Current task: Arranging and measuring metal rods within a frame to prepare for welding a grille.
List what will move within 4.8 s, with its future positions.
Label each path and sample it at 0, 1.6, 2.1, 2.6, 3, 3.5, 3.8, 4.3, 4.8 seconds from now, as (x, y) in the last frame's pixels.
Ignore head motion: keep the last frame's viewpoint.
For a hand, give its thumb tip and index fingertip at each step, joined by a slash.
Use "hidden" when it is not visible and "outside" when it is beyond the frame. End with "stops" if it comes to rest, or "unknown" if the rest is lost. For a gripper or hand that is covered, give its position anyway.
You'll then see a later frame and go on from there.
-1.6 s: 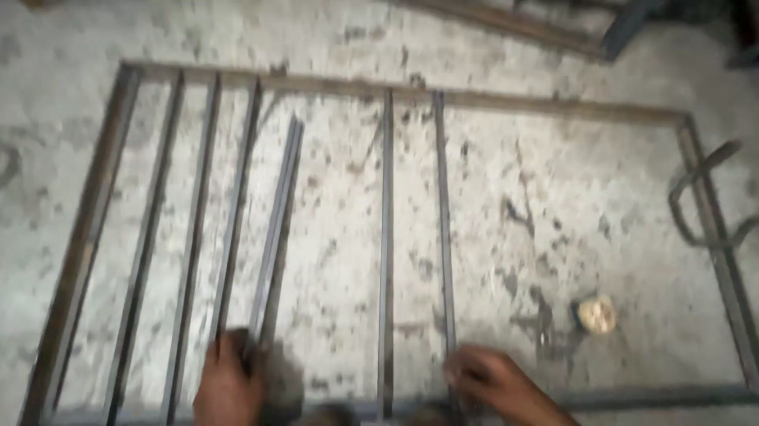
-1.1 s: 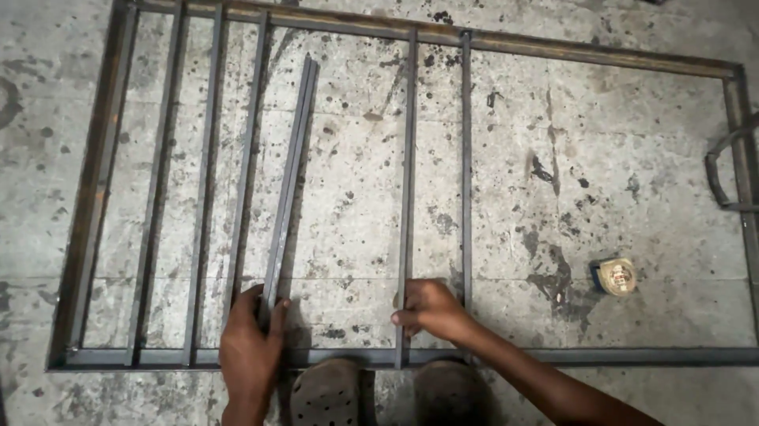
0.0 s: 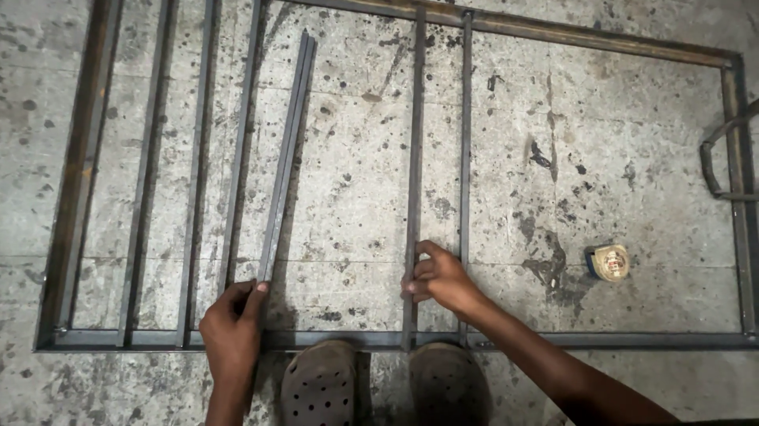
square steel rod: (414, 178) (423, 101) (477, 132) (521, 218) (556, 135) (538, 192) (550, 199) (553, 190) (551, 191)
left hand: (261, 286)/(253, 288) (409, 236)/(391, 231) unknown

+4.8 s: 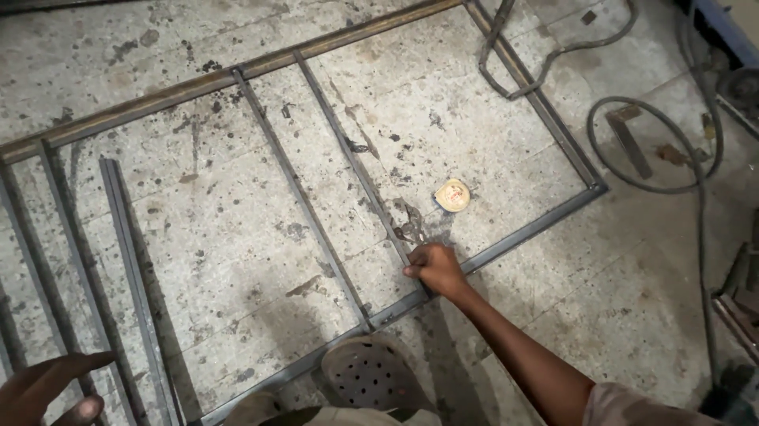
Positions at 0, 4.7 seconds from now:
square steel rod: (362, 175) (402, 254)
square steel rod: (144, 296) (187, 246)
left hand: (108, 390)/(103, 357) (231, 347)/(218, 350)

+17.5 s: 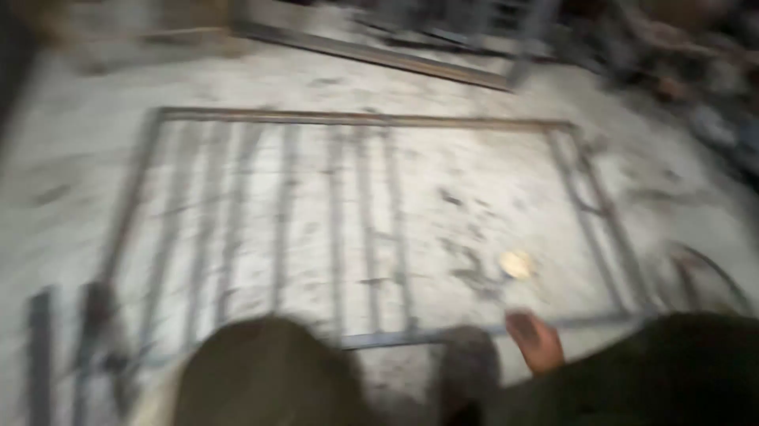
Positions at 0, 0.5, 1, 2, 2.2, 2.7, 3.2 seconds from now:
yellow tape measure: (516, 263) (549, 288) hidden hidden hidden hidden hidden
bundle of steel rods: hidden (310, 204) (517, 241) (556, 263) (558, 257) (564, 245) (553, 265)
square steel rod: hidden hidden hidden (475, 231) (470, 229) (471, 218) (456, 225)
right hand: (512, 330)/(514, 317) (545, 308)/(545, 282) unknown

